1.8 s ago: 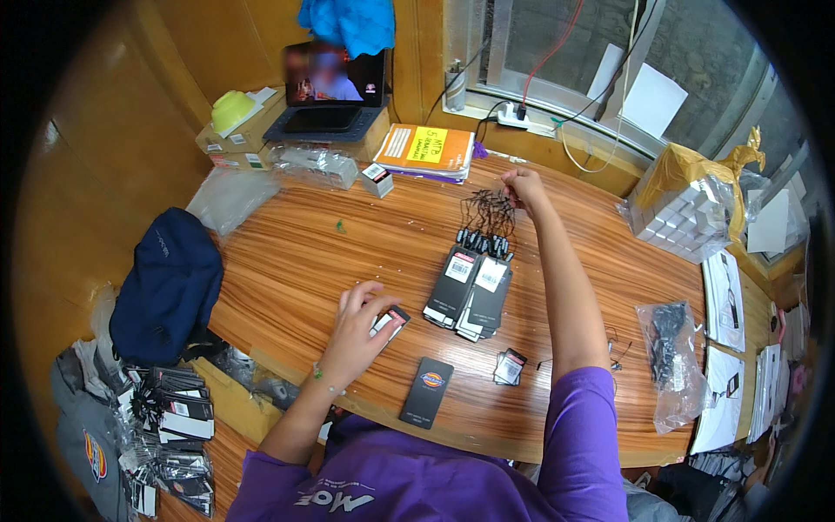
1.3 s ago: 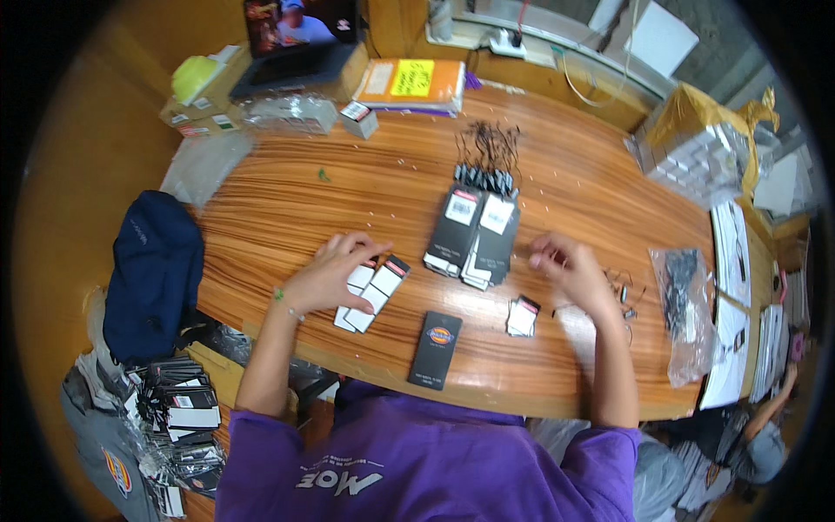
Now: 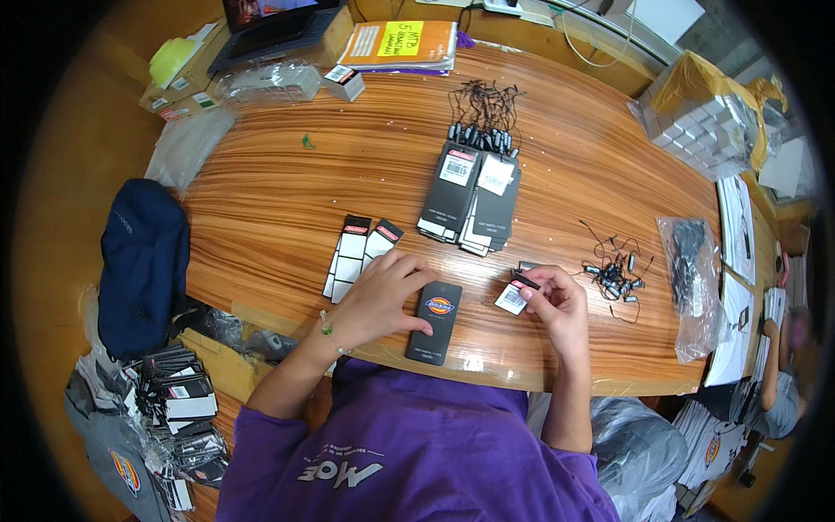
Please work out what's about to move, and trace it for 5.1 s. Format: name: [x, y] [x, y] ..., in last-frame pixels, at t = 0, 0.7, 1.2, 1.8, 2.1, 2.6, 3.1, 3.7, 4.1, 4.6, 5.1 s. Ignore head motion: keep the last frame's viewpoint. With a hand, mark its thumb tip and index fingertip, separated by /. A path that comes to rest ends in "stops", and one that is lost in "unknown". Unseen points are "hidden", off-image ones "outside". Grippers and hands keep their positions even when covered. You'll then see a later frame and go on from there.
small barcode tag: [517, 294] [453, 321] [436, 308] [451, 315] [457, 320] [522, 338] [487, 328] [474, 287] [467, 274] stops
black Dickies hang tag: [434, 321] [449, 332] [438, 321] [450, 327] [452, 329] [521, 341] [486, 332] [470, 293] [464, 283] stops
black string with plastic seal: hidden hidden [593, 271] [591, 265] [622, 267] [565, 310] [505, 301] [483, 268] hidden hidden hidden
left hand: [428, 331]/[438, 274] [440, 322]/[446, 289] [422, 307]/[429, 279] [437, 312]/[445, 288] [444, 315]/[452, 292] [511, 333]/[521, 324] [478, 319]/[486, 310] [460, 284]/[466, 266] [457, 271]/[461, 248] [460, 281]/[460, 266] [462, 286]/[465, 272]
right hand: [524, 290]/[525, 276] [462, 318]/[475, 287] [623, 278]/[625, 272] [591, 271]/[595, 266] [624, 265]/[627, 265] [571, 310]/[572, 304] [624, 300]/[621, 286] [602, 290]/[595, 271] [501, 285]/[504, 280] [486, 278]/[489, 277] [483, 278]/[489, 279]

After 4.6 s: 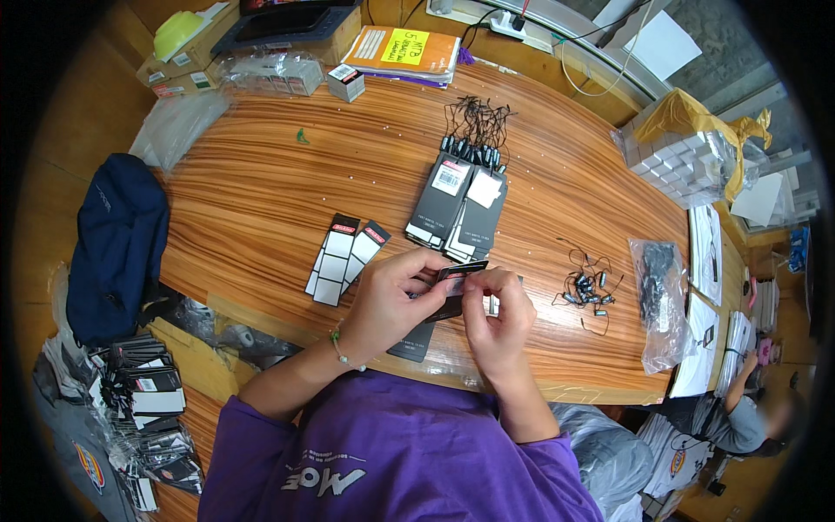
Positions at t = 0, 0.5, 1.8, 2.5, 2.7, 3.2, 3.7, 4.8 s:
small barcode tag: [453, 284] [454, 281] hidden hidden hidden [466, 321] [483, 272] hidden
black Dickies hang tag: [450, 288] [452, 285] [448, 261] [434, 267] [431, 249] [469, 318] [492, 272] [453, 284]
black string with plastic seal: hidden hidden hidden hidden hidden [498, 297] [481, 270] hidden
long white and black strip tag: [335, 260] [335, 260] [335, 260] [335, 260] [335, 260] [335, 260] [332, 258] [433, 249]
left hand: [447, 285]/[448, 271] [449, 291]/[452, 277] [444, 293]/[453, 280] [443, 296]/[452, 285] [449, 303]/[457, 299] [423, 278]/[428, 235] [343, 253]/[343, 212] [431, 237]/[427, 222]
right hand: [472, 284]/[477, 283] [469, 284]/[476, 285] [470, 290]/[482, 258] [469, 291]/[473, 273] [483, 282]/[482, 276] [544, 254]/[536, 240] [554, 237]/[553, 216] [463, 238]/[475, 222]

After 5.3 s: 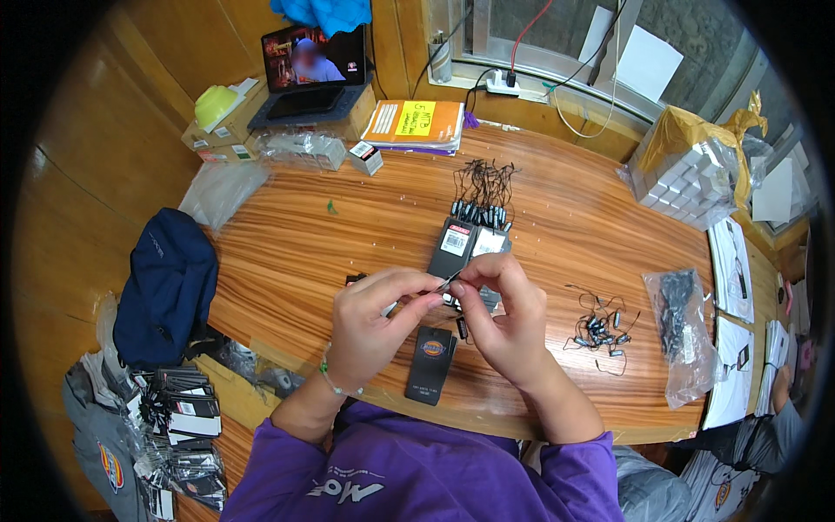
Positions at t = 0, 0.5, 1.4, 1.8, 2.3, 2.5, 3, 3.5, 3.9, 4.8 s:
small barcode tag: hidden hidden [453, 296] [431, 292] hidden hidden hidden [430, 318] [444, 278] [434, 265]
black Dickies hang tag: [462, 325] [438, 328] [469, 313] [431, 299] [460, 310] [449, 304] [418, 331] [434, 311] [447, 292] [428, 292]
black string with plastic seal: hidden hidden [480, 272] [446, 277] [451, 286] [447, 287] [416, 310] [439, 265] [488, 239] [469, 216]
long white and black strip tag: [441, 287] [392, 263] [415, 298] [442, 295] [472, 322] [451, 326] [409, 333] hidden hidden [419, 328]
left hand: [436, 298]/[435, 283] [436, 299]/[449, 284] [431, 289]/[431, 284] [434, 281]/[422, 274] [443, 293]/[430, 287] [441, 294]/[429, 291] [411, 310]/[408, 310] [422, 275]/[411, 260] [440, 284]/[434, 262] [462, 283]/[453, 244]
right hand: [459, 288]/[467, 277] [468, 273]/[456, 261] [546, 244]/[535, 242] [475, 279]/[472, 265] [468, 290]/[469, 269] [461, 290]/[463, 273] [418, 310]/[420, 294] [431, 279]/[429, 287] [476, 240]/[455, 251] [523, 155]/[506, 171]

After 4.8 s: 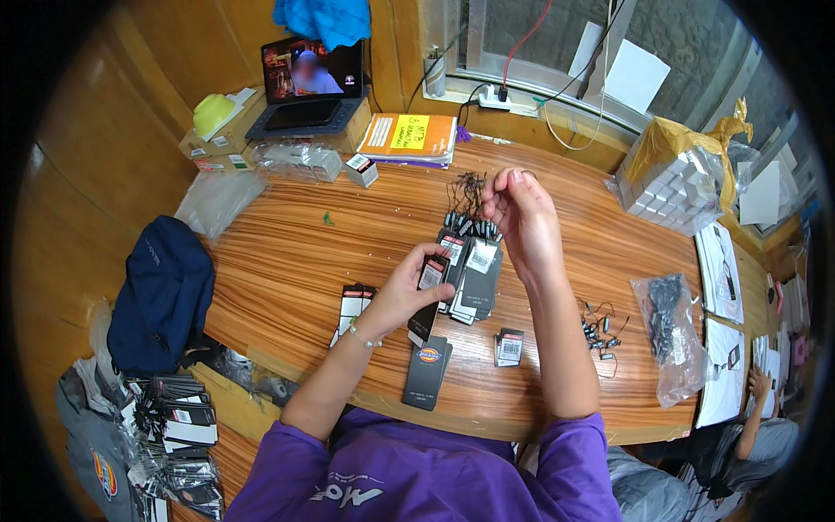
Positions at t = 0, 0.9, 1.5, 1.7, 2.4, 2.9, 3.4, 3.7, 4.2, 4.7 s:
small barcode tag: [433, 273] [444, 252] stops
black Dickies hang tag: [427, 299] [445, 274] stops
long white and black strip tag: [419, 333] [425, 303] [419, 289] stops
small barcode tag: [510, 346] [510, 346] [510, 346] [510, 346] [510, 342] [447, 359] [447, 346] [475, 355] [449, 347] [454, 347]
black Dickies hang tag: [425, 372] [425, 372] [425, 372] [425, 372] [424, 367] [440, 373] [442, 361] [476, 365] [451, 356] [452, 357]
black string with plastic seal: hidden hidden hidden hidden hidden [599, 317] [608, 322] [583, 309] [449, 305] [465, 300]
long white and black strip tag: hidden hidden [375, 314] [387, 298] [382, 308] stops
left hand: [458, 291]/[448, 254] [449, 257]/[435, 220] [384, 325]/[372, 292] [406, 347]/[401, 306] [421, 367]/[422, 340] [428, 363]/[431, 352] [428, 352]/[432, 345] [457, 359]/[467, 351] [443, 345]/[449, 338] [441, 343]/[449, 337]
right hand: [516, 169]/[500, 184] [479, 148]/[472, 160] [471, 165]/[468, 163] [490, 168]/[488, 161] [514, 351]/[521, 341] [507, 344]/[517, 330] [611, 320]/[617, 324] [582, 320]/[579, 307] [520, 289]/[498, 288] [530, 282]/[527, 268]

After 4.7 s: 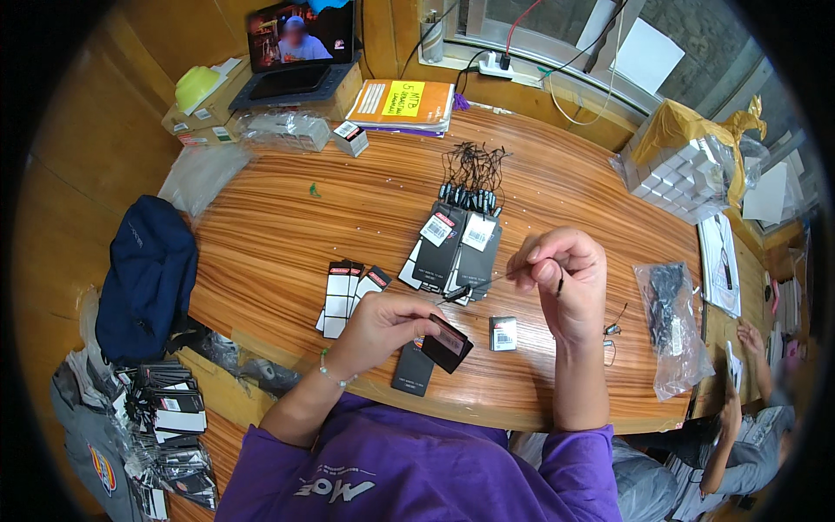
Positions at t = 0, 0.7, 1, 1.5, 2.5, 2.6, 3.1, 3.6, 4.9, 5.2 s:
small barcode tag: [447, 338] [428, 278] [430, 279] [433, 280] hidden hidden hidden hidden [439, 329] hidden
black Dickies hang tag: [445, 345] [428, 282] [429, 284] [432, 282] [441, 266] [442, 267] [441, 264] [411, 240] [446, 331] [444, 307]
black string with plastic seal: [462, 291] [467, 299] [466, 298] [464, 298] [434, 308] [434, 308] [439, 303] hidden [452, 301] hidden
long white and black strip tag: [369, 286] hidden hidden hidden hidden hidden hidden hidden [385, 290] [438, 283]
left hand: [432, 327]/[441, 321] [415, 280]/[414, 262] [419, 283]/[421, 264] [424, 282]/[429, 266] [429, 278]/[433, 265] [430, 277]/[434, 264] [433, 271]/[438, 249] [431, 281]/[453, 274] [369, 275]/[365, 252] [439, 280]/[440, 264]
right hand: [534, 269]/[531, 252] [449, 289]/[457, 290] [451, 285]/[461, 289] [452, 283]/[462, 288] [451, 270]/[459, 274] [449, 276]/[455, 278] [455, 259]/[462, 254] [459, 263]/[456, 265] [456, 293]/[462, 289] [465, 279]/[471, 279]

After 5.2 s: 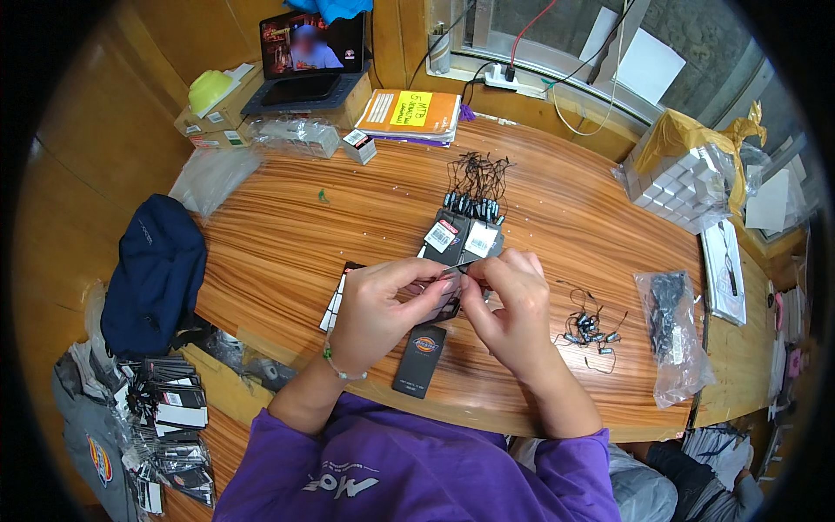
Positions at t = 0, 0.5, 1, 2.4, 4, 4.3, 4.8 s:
small barcode tag: hidden hidden hidden [456, 270] [467, 304] [462, 299] hidden
black Dickies hang tag: [445, 308] [449, 305] [437, 295] [440, 283] [466, 306] [458, 301] [449, 306]
black string with plastic seal: hidden hidden hidden [491, 265] [455, 279] [454, 275] [443, 293]
long white and black strip tag: [441, 287] [454, 279] [438, 261] hidden hidden hidden hidden
right hand: [466, 283]/[472, 282] [464, 275]/[471, 277] [461, 269]/[456, 263] [552, 251]/[539, 243] [474, 280]/[483, 275] [471, 279]/[482, 274] [454, 298]/[465, 283]

